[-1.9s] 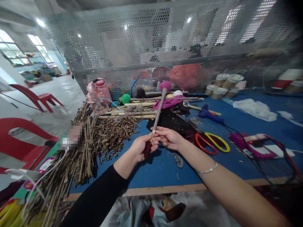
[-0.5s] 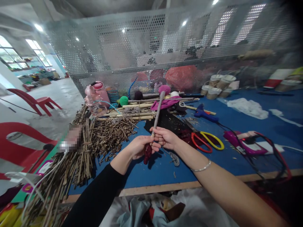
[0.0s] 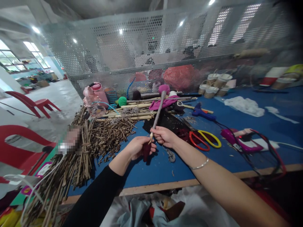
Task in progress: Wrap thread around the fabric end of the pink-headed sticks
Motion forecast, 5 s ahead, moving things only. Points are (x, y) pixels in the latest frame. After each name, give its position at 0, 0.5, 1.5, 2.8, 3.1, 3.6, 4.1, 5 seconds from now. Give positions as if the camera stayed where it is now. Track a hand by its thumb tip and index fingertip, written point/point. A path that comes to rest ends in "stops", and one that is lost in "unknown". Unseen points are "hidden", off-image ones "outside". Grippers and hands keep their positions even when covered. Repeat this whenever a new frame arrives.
small bundle of grey thread: (171, 155) (171, 155) (171, 155) (171, 155) (171, 155) (171, 155) (171, 155) (162, 156)
left hand: (153, 137)/(154, 142) (152, 132)/(150, 141) (146, 129)/(145, 135) (154, 139)/(149, 143) (152, 135)/(151, 140) (153, 137)/(149, 141) unknown
right hand: (150, 130)/(153, 132) (149, 130)/(152, 132) (150, 127)/(153, 131) (149, 132)/(150, 133) (150, 130)/(151, 133) (147, 130)/(151, 134) (147, 130)/(152, 135) (156, 141)/(155, 138)

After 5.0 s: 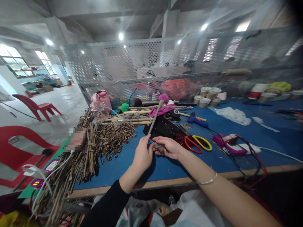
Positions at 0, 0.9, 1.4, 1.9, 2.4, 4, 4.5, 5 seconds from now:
small bundle of grey thread: (159, 149) (161, 162) (162, 171) (146, 178) (156, 164) (154, 174) stops
grey yarn ball: hidden hidden hidden hidden hidden (168, 96) (165, 109) (161, 127)
left hand: (152, 145)/(154, 136) (154, 143)/(156, 141) (167, 172)/(170, 168) (139, 165)/(146, 170) (100, 160)/(106, 165) (124, 154)/(118, 142) (150, 116)/(151, 118) (134, 125)/(140, 119)

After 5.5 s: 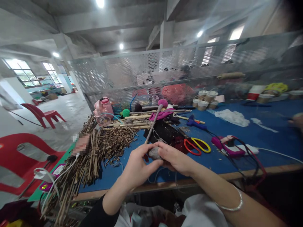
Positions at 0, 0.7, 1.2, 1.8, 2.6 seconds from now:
grey yarn ball: (154, 153) (151, 157) (161, 162) (161, 172) (144, 187)
left hand: (160, 161)/(158, 149) (151, 163)/(151, 148) (160, 163)/(156, 153) (157, 167)/(157, 158) (143, 184)/(148, 169)
right hand: (159, 149)/(156, 152) (163, 141)/(162, 148) (160, 149)/(159, 154) (160, 159)/(162, 167) (161, 161)/(160, 168)

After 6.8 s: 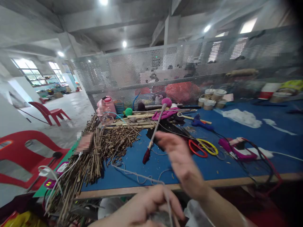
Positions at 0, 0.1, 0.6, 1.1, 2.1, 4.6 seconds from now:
grey yarn ball: (160, 221) (152, 216) (133, 156) (151, 172) (114, 153) (149, 196)
left hand: outside/(170, 224) (163, 223)/(167, 211) (131, 155)/(128, 148) (147, 171)/(147, 158) (108, 151)/(110, 139) (151, 210)/(158, 190)
right hand: (184, 168)/(165, 137) (162, 176)/(137, 166) (152, 164)/(150, 169) (152, 149)/(151, 154) (143, 158)/(144, 162) unknown

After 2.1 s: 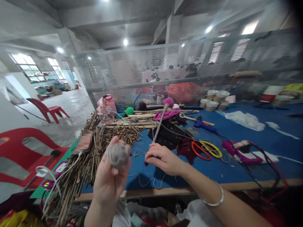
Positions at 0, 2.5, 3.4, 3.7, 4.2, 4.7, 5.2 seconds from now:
grey yarn ball: (117, 156) (155, 203) (160, 175) (157, 169) (157, 194) (158, 198) (161, 185)
left hand: (112, 154)/(113, 140) (159, 219)/(166, 197) (154, 178)/(151, 153) (157, 175)/(153, 164) (155, 197)/(154, 178) (155, 208)/(154, 188) (163, 194)/(160, 179)

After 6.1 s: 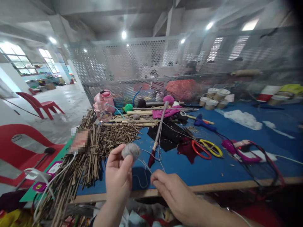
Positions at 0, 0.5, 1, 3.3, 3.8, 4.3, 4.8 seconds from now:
grey yarn ball: (131, 153) (159, 169) (151, 163) outside (155, 163) (152, 164) (169, 197)
left hand: (130, 156)/(123, 148) (157, 169)/(152, 161) (151, 172)/(147, 164) (124, 219)/(128, 201) (154, 164)/(149, 154) (154, 172)/(150, 163) (164, 193)/(161, 181)
right hand: (154, 186)/(153, 196) (165, 169)/(163, 178) (160, 185)/(162, 192) unknown

